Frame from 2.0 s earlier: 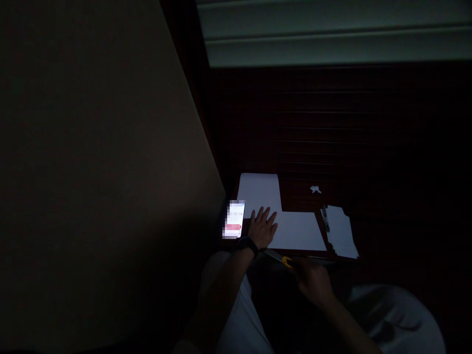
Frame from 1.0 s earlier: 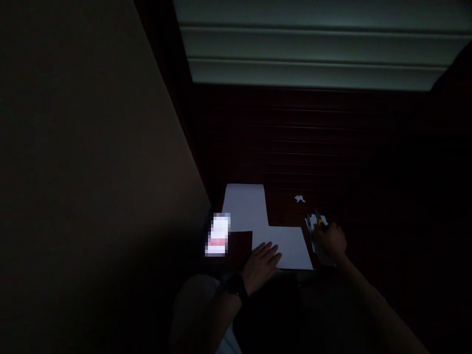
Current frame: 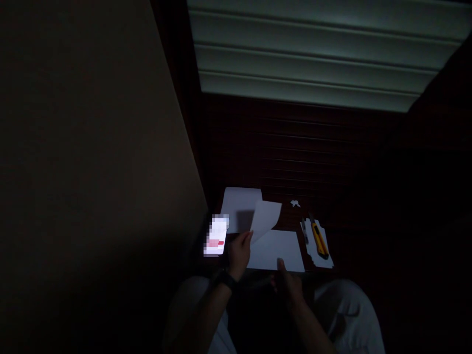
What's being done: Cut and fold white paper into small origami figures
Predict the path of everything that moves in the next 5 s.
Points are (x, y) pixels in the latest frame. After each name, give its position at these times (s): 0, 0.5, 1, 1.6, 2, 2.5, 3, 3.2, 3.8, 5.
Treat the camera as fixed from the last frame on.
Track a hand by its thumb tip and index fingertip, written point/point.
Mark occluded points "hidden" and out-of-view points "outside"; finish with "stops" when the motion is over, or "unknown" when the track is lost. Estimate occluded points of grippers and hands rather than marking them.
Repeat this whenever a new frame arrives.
white paper sheet: (265, 218) (248, 224) (256, 209) (251, 206) (251, 186) stops
white paper sheet: (279, 251) (287, 246) (316, 231) (296, 246) (279, 223) (275, 211) (276, 209) (276, 207) (282, 212) (286, 215)
left hand: (252, 235)/(253, 233) (234, 222)/(231, 214) (240, 203)/(237, 195) (242, 208)/(243, 202) (260, 203)/(263, 211) (252, 195)/(254, 199) (249, 191)/(253, 197) (257, 194)/(257, 200) (258, 201)/(259, 205) (258, 193)/(257, 191)
right hand: (281, 260)/(274, 275) (295, 262)/(297, 274) (337, 238)/(334, 244) (314, 234)/(311, 238) (296, 208)/(297, 216) (286, 202)/(286, 208) (290, 200)/(288, 204) (289, 199)/(288, 204) (289, 208)/(287, 214) (294, 209)/(289, 209)

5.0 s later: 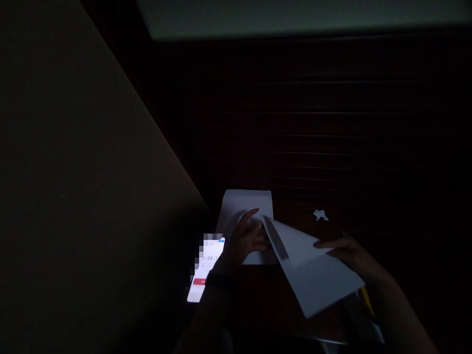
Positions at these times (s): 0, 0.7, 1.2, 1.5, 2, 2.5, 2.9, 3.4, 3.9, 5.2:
white paper sheet: (313, 269) (297, 275) (301, 269) (300, 269) (302, 269) (302, 271) (302, 275) (302, 278) (303, 281) (304, 284)
left hand: (261, 226)/(261, 214) (289, 243)/(285, 243) (294, 248)/(294, 236) (294, 248)/(294, 235) (295, 250)/(295, 237) (291, 246)/(294, 239) (293, 249)/(299, 242) (297, 251)/(302, 242) stops
right hand: (326, 250)/(317, 246) (302, 238)/(296, 226) (302, 238)/(304, 227) (303, 237)/(305, 227) (306, 235)/(309, 227) (311, 234)/(311, 223) (312, 231)/(314, 225) (310, 228)/(313, 228) (313, 227)/(315, 231) (310, 228)/(311, 225)

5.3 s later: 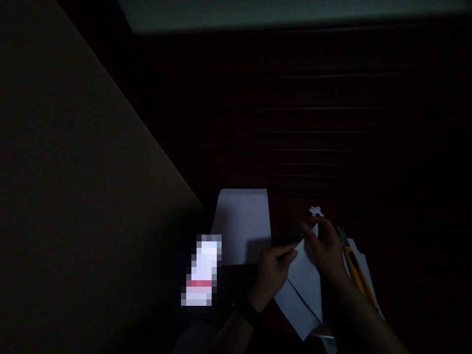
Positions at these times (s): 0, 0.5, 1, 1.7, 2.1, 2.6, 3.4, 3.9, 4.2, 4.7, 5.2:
left hand: (297, 252)/(301, 243) (294, 249)/(298, 242) (292, 247)/(293, 237) (293, 248)/(296, 240) (291, 249)/(297, 240) (295, 251)/(296, 237) (284, 243)/(286, 233) (287, 244)/(288, 233) (290, 248)/(294, 238) (290, 250)/(295, 239) (291, 251)/(298, 242)
right hand: (307, 225)/(311, 221) (307, 233)/(310, 221) (301, 236)/(304, 222) (302, 233)/(300, 231) (304, 234)/(301, 230) (301, 234)/(302, 223) (295, 237)/(287, 230) (294, 237)/(288, 235) (299, 234)/(299, 233) (301, 236)/(300, 235) (302, 236)/(303, 235)

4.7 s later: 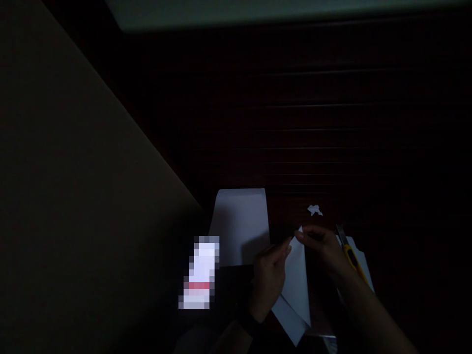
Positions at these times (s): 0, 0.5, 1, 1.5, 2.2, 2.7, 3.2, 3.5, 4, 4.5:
white paper sheet: (295, 287) (296, 290) (295, 291) (295, 292) (298, 294) (299, 295) (304, 295) (306, 296) stops
left hand: (289, 250)/(294, 239) (290, 251)/(296, 241) (289, 252)/(297, 243) (289, 253)/(296, 242) (294, 255)/(300, 246) (290, 251)/(293, 250) (294, 254)/(295, 262) (294, 254)/(295, 263) (293, 254)/(297, 259) (293, 256)/(296, 265)
right hand: (300, 235)/(299, 235) (301, 235)/(302, 234) (302, 230)/(302, 231) (302, 234)/(305, 236) (303, 233)/(310, 236) (297, 237)/(300, 246) (295, 238)/(297, 248) (294, 239)/(298, 250) (295, 233)/(297, 243) (295, 234)/(298, 245)

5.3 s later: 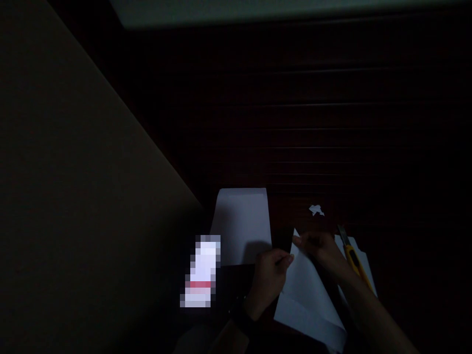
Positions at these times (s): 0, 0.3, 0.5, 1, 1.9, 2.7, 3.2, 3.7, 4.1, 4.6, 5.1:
white paper sheet: (305, 294) (307, 294) (306, 292) (301, 288) (300, 304) (301, 288) (299, 282) (282, 286) (276, 262) (288, 281) (270, 263)
left hand: (293, 256)/(296, 262) (291, 255)/(292, 262) (289, 253)/(291, 261) (285, 250)/(288, 257) (278, 238)/(284, 244) (282, 249)/(281, 260) (283, 243)/(284, 247) (268, 232)/(271, 237) (252, 224)/(255, 226) (277, 238)/(279, 243) (253, 222)/(254, 225)
right hand: (297, 239)/(300, 247) (295, 241)/(299, 252) (296, 240)/(302, 255) (296, 241)/(301, 256) (286, 256)/(295, 272) (296, 242)/(296, 254) (293, 245)/(300, 259) (289, 258)/(294, 270) (317, 259)/(321, 272) (287, 249)/(284, 258) (311, 265)/(309, 272)

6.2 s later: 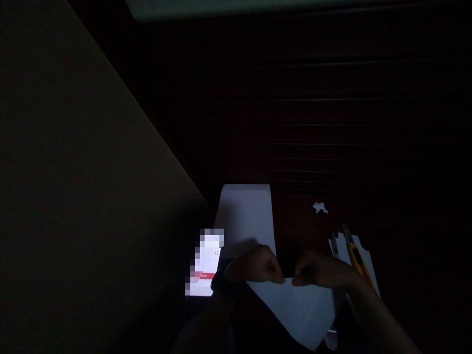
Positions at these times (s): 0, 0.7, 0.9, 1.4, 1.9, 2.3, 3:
white paper sheet: (302, 308) (337, 326) (335, 330) (318, 315) (302, 306) (288, 247) (305, 228)
left hand: (285, 286)/(285, 284) (267, 291)/(270, 290) (270, 267)/(273, 268) (291, 287)/(287, 290) (272, 277)/(270, 279) (258, 244)/(260, 249) (303, 276)/(298, 243)
right hand: (296, 286)/(299, 288) (335, 295)/(337, 296) (327, 301)/(330, 303) (306, 287)/(300, 289) (325, 282)/(322, 289) (341, 235)/(334, 230) (321, 227)/(317, 221)

